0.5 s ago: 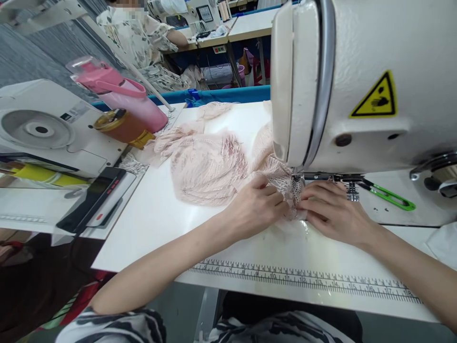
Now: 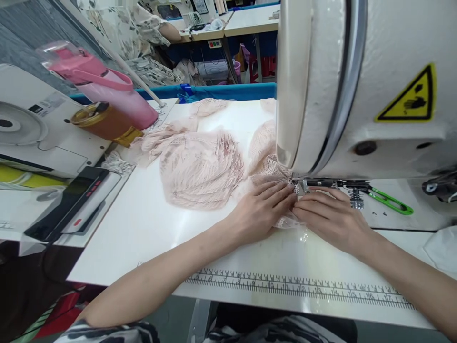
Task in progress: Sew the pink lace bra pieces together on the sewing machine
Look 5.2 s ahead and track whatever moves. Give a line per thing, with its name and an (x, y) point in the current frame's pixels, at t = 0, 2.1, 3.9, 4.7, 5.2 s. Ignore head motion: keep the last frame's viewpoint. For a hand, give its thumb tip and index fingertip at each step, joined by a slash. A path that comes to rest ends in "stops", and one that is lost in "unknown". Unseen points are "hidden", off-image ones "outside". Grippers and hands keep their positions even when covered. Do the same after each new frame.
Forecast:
pink lace bra piece: (275, 183) (275, 180) (271, 174) stops
left hand: (285, 215)/(296, 197) (288, 212)/(297, 193) (285, 210)/(292, 192) (286, 205)/(286, 201) (276, 204)/(282, 188)
right hand: (310, 209)/(297, 213) (315, 198)/(304, 198) (312, 201)/(294, 195) (315, 201)/(297, 196) (298, 207)/(295, 210)

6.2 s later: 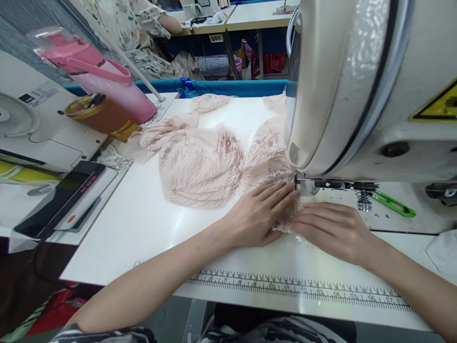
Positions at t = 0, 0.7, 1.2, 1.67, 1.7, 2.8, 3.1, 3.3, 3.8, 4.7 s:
pink lace bra piece: (271, 179) (276, 179) (274, 176) (273, 174) (273, 174) (270, 169) (268, 167) (267, 167) (266, 165) (268, 161)
left hand: (285, 231)/(296, 195) (280, 225)/(297, 197) (287, 221)/(298, 194) (288, 219)/(299, 193) (288, 219)/(300, 193) (280, 207)/(289, 195) (281, 207)/(289, 193) (285, 210)/(290, 191) (289, 213)/(296, 192) (289, 208)/(295, 189)
right hand: (303, 227)/(295, 228) (297, 230)/(289, 231) (307, 221)/(297, 223) (316, 212)/(303, 216) (317, 211)/(304, 215) (310, 209)/(294, 211) (310, 205)/(296, 207) (312, 203)/(298, 205) (314, 200)/(300, 197) (306, 205)/(299, 196)

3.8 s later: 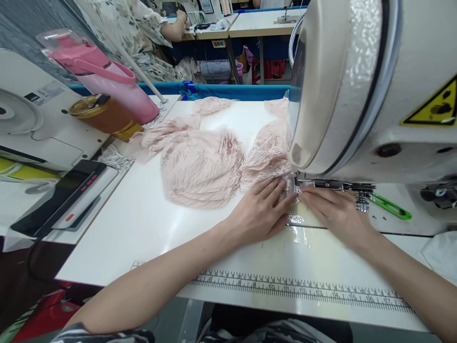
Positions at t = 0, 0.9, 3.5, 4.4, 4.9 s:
pink lace bra piece: (267, 166) (269, 162) (270, 155) stops
pink lace bra piece: (201, 168) (201, 168) (213, 173) (278, 248) (284, 237)
left hand: (289, 214)/(295, 193) (289, 209)/(295, 191) (192, 164)/(196, 168) (272, 189)/(270, 195) (302, 230)/(303, 200)
right hand: (314, 201)/(299, 198) (305, 206)/(298, 197) (315, 198)/(316, 194) (325, 191)/(315, 191) (319, 201)/(303, 196)

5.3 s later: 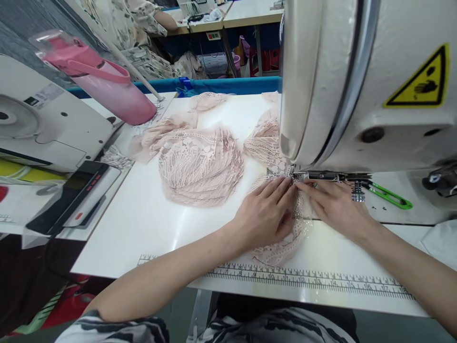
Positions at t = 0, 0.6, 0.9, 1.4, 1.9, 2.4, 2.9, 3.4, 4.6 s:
pink lace bra piece: (284, 224) (285, 223) (284, 221) (283, 203) (283, 201) (280, 193) (274, 188) (272, 185) (270, 183)
left hand: (292, 214)/(297, 187) (291, 213)/(297, 186) (291, 212)/(297, 187) (294, 263)/(292, 247) (274, 235)/(271, 228) (291, 214)/(281, 224) (283, 220)/(288, 215) (281, 221)/(289, 214) (288, 216)/(289, 211)
right hand: (314, 195)/(297, 186) (314, 196)/(298, 185) (315, 194)/(301, 185) (317, 209)/(307, 216) (305, 224)/(303, 220) (305, 218)/(298, 217) (311, 216)/(295, 218) (309, 217)/(291, 217) (310, 210)/(294, 209)

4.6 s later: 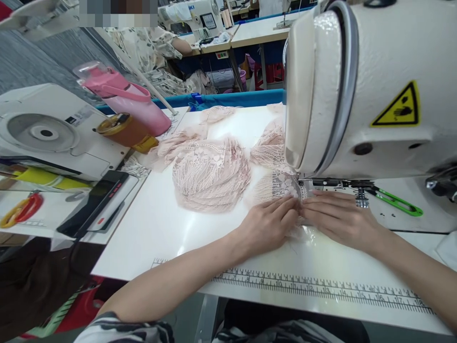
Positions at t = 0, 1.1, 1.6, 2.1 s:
left hand: (294, 222)/(295, 217) (287, 210)/(291, 204) (294, 216)/(302, 198) (296, 212)/(303, 195)
right hand: (315, 216)/(300, 215) (315, 207)/(297, 207) unknown

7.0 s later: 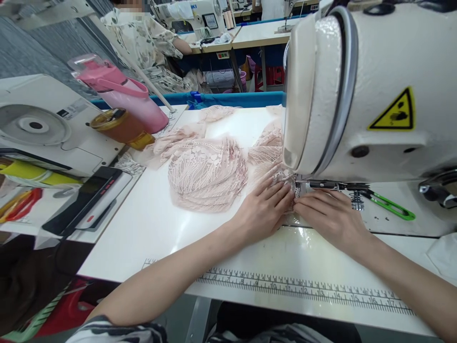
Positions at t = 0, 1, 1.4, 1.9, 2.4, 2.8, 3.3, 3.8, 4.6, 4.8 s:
pink lace bra piece: (277, 179) (276, 177) (274, 176) (273, 176) (274, 173) (272, 172) (272, 168) stops
pink lace bra piece: (208, 173) (208, 173) (208, 173) (208, 173) (208, 173) (208, 173) (208, 173) (195, 176) (307, 233) (306, 227)
left hand: (287, 212)/(294, 194) (288, 208)/(298, 195) (283, 209)/(291, 198) (283, 208)/(290, 194) (288, 212)/(294, 195) (290, 212)/(293, 193) (289, 206)/(291, 190) (239, 158)/(240, 151) (318, 271)/(310, 256) (310, 249)/(309, 229)
right hand: (311, 206)/(297, 209) (312, 202)/(300, 199) (302, 212)/(295, 203) (301, 210)/(296, 197) (302, 209)/(299, 194) (300, 211)/(296, 197) (309, 208)/(298, 191) (323, 207)/(299, 209) (323, 197)/(308, 188) (329, 202)/(309, 205)

